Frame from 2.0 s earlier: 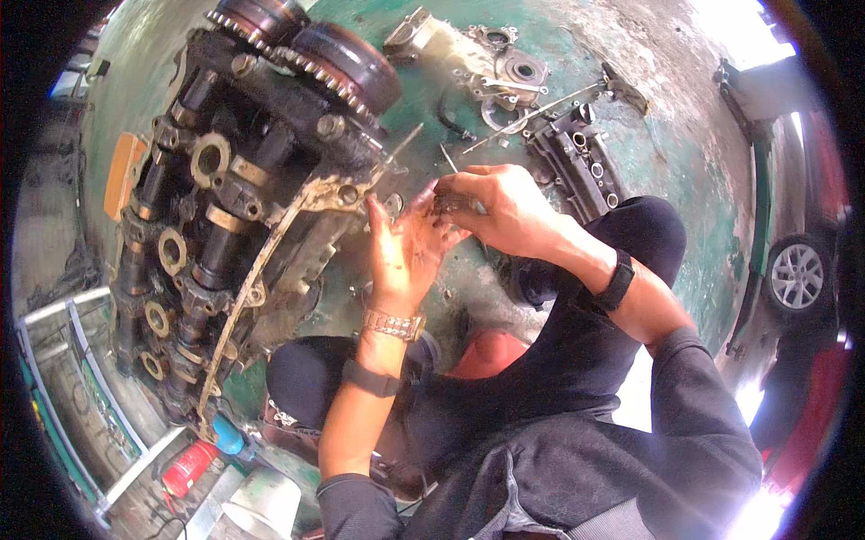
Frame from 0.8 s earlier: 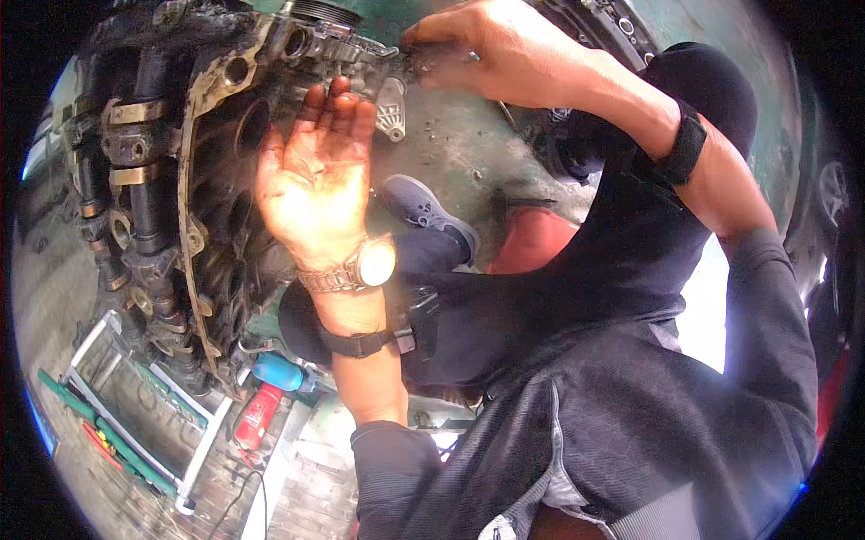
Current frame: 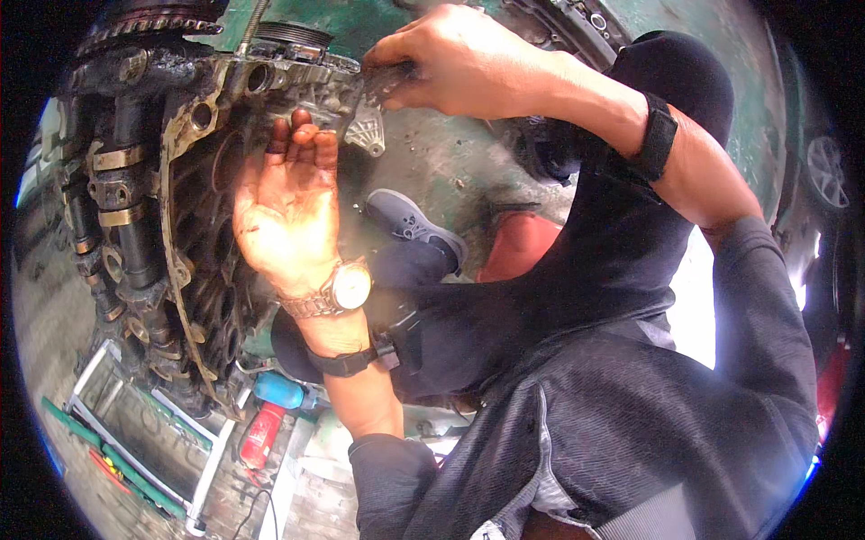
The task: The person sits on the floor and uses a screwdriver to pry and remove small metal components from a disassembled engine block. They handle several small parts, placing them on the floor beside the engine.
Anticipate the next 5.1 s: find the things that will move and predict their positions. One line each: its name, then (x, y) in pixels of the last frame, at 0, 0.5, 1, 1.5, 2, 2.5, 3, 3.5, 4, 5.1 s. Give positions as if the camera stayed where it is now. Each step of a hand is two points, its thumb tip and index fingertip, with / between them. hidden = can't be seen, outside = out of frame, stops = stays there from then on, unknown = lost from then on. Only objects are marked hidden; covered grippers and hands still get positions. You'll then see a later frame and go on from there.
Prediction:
bunch of oily bolts: (388, 81) (384, 82) (386, 85) (397, 84) (394, 88) (389, 86) (388, 90) (388, 90) (387, 84) (387, 130)
left hand: (246, 160)/(277, 123) (245, 161)/(277, 125) (245, 161)/(280, 124) (243, 154)/(305, 91) (241, 169)/(279, 115) (244, 171)/(273, 119) (244, 172)/(271, 121) (242, 172)/(271, 121) (250, 161)/(285, 122) (328, 113)/(401, 92)
right hand: (407, 94)/(407, 74) (398, 103)/(375, 61) (407, 96)/(405, 77) (413, 97)/(383, 66) (410, 104)/(387, 72) (405, 105)/(383, 71) (406, 109)/(386, 76) (407, 109)/(384, 76) (395, 109)/(377, 72) (408, 149)/(404, 106)

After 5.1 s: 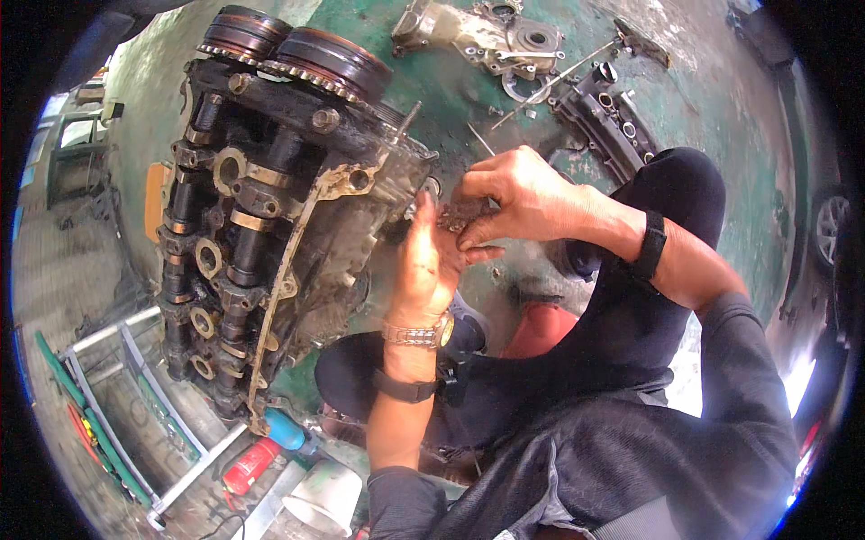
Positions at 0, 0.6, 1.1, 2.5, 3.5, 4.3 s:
bunch of oily bolts: (459, 219) (475, 213) (483, 221) (474, 194) hidden hidden
left hand: (419, 195)/(473, 190) (454, 197)/(487, 223) (469, 205)/(496, 234) (407, 191)/(489, 204) (470, 148)/(500, 167) (549, 169)/(554, 178)
right hand: (473, 237)/(475, 202) (473, 244)/(475, 205) (482, 244)/(469, 205) (475, 204)/(488, 188) (502, 196)/(496, 184) (539, 186)/(541, 180)

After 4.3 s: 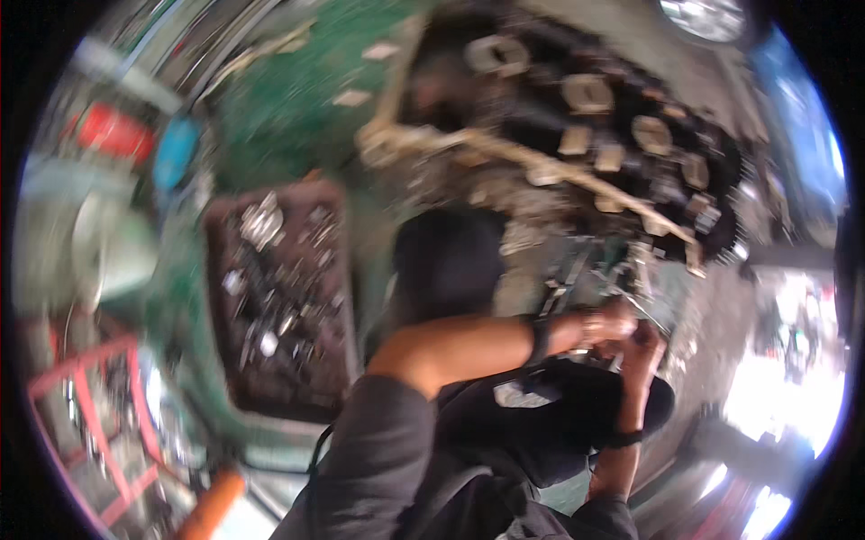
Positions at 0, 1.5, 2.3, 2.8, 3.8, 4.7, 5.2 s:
bunch of oily bolts: hidden (605, 316) (602, 317) (609, 325) (606, 319) (596, 310) (594, 292)
left hand: (626, 331)/(619, 336) (604, 306)/(603, 311) (604, 305)/(604, 311) (612, 313)/(607, 319) (607, 304)/(605, 313) (603, 291)/(603, 295) (596, 272)/(595, 275)
right hand: (622, 331)/(626, 330) (602, 333)/(616, 308) (597, 327)/(610, 308) (606, 333)/(618, 314) (606, 329)/(614, 316) (595, 326)/(606, 316) (597, 319)/(603, 311)

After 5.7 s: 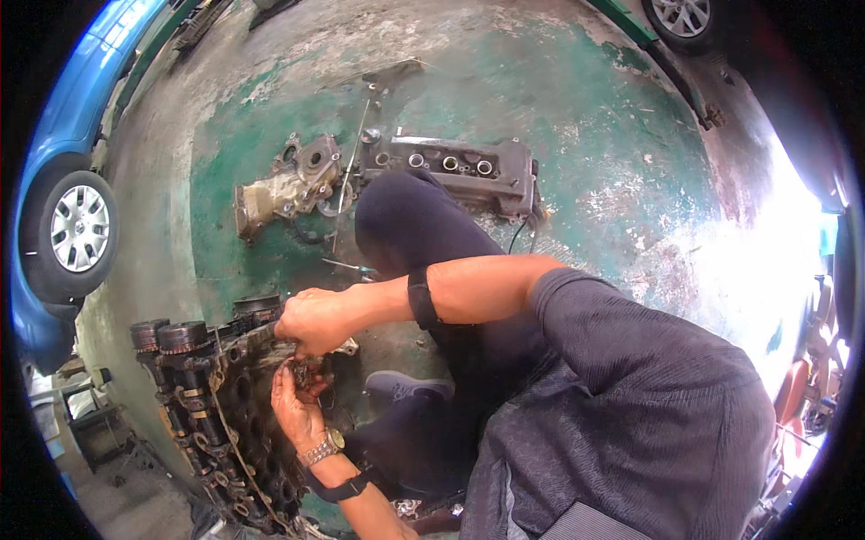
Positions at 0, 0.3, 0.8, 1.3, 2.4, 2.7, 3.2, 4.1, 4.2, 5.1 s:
bunch of oily bolts: (303, 374) (300, 394) (270, 353) (262, 309) (295, 258) (305, 252) (345, 241) (344, 243) (339, 244) (308, 254)
left hand: (282, 368)/(289, 357) (271, 387)/(280, 374) (245, 353)/(254, 333) (246, 302)/(255, 291) (278, 250)/(291, 243) (295, 250)/(303, 241) (331, 231)/(341, 230) (333, 232)/(343, 229) (326, 238)/(336, 232) (299, 255)/(313, 252)
right hand: (305, 356)/(298, 339) (321, 274)/(298, 240) (566, 148)/(564, 134) (575, 257)/(576, 253) (536, 243)/(544, 245) (536, 245)/(542, 248) (430, 147)/(433, 150) (359, 189)/(336, 183) (374, 141)/(362, 135) (393, 93)/(397, 87)

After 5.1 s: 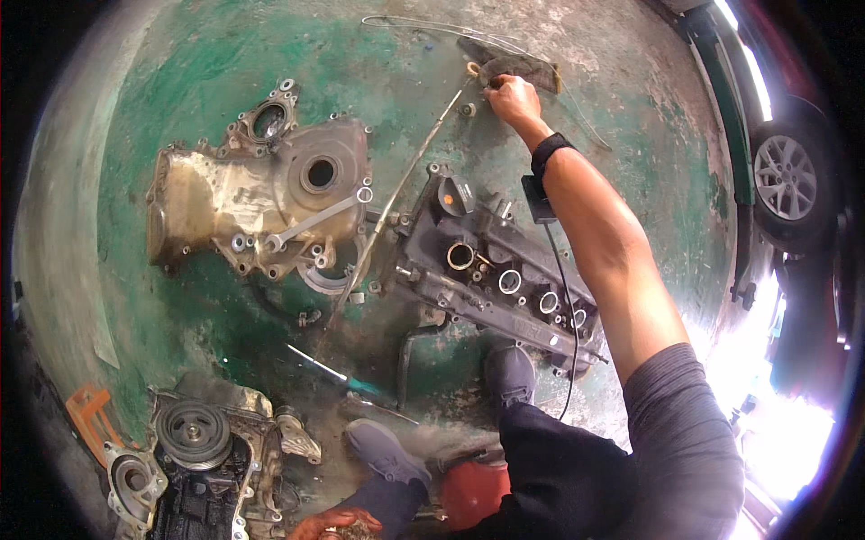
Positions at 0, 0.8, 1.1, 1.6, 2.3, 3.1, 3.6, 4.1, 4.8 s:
bunch of oily bolts: (351, 532) outside outside outside outside outside outside outside outside
small round metal fitting: (469, 111) (469, 111) (469, 111) (473, 114) (504, 143) (522, 141) (518, 145) hidden hidden
left hand: (333, 531)/(349, 512) outside/(369, 519) outside/(371, 530) outside/(367, 534) outside outside outside outside outside
right hand: (487, 91)/(495, 82) (507, 89)/(518, 92) (494, 111)/(499, 96) (472, 117)/(473, 108) (510, 132)/(490, 143) (520, 128)/(518, 134) (519, 141)/(514, 135) (453, 157)/(461, 166) (383, 304)/(372, 291)

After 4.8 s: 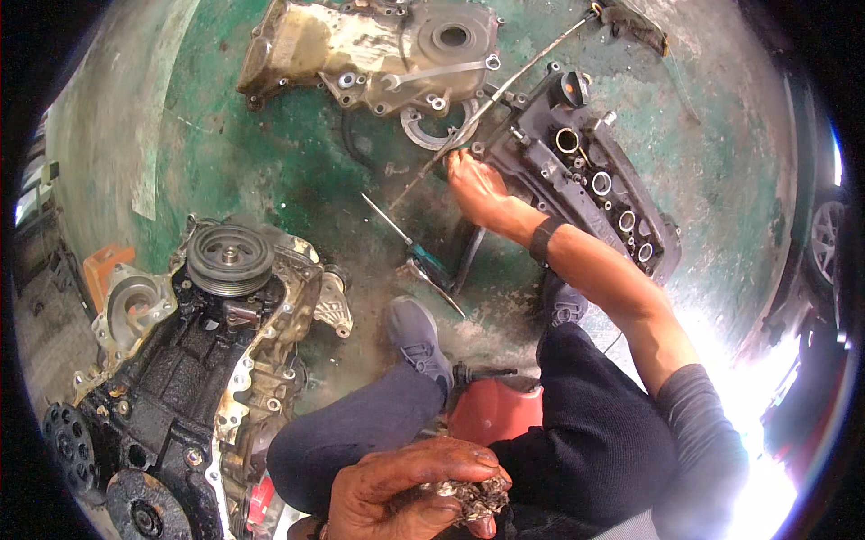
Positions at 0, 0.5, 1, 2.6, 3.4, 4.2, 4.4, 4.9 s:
bunch of oily bolts: (473, 497) (488, 485) (465, 436) (469, 427) (438, 393) (445, 404) (448, 405) (456, 408)
small curved metal bearing shell: (453, 158) (466, 188) (495, 260) hidden (462, 358) (466, 359) (468, 357) (467, 346)
left hand: (452, 493)/(489, 465) (473, 490)/(499, 449) (439, 428)/(457, 412) (466, 419)/(466, 395) (434, 367)/(440, 352) (418, 351)/(447, 354) (424, 352)/(457, 362) (425, 352)/(471, 372)
right hand: (466, 184)/(460, 168) (451, 197)/(458, 192) (513, 229)/(501, 248) (482, 213)/(481, 203) (474, 354)/(461, 343) (477, 353)/(435, 332) (471, 351)/(441, 346) (471, 341)/(464, 358)

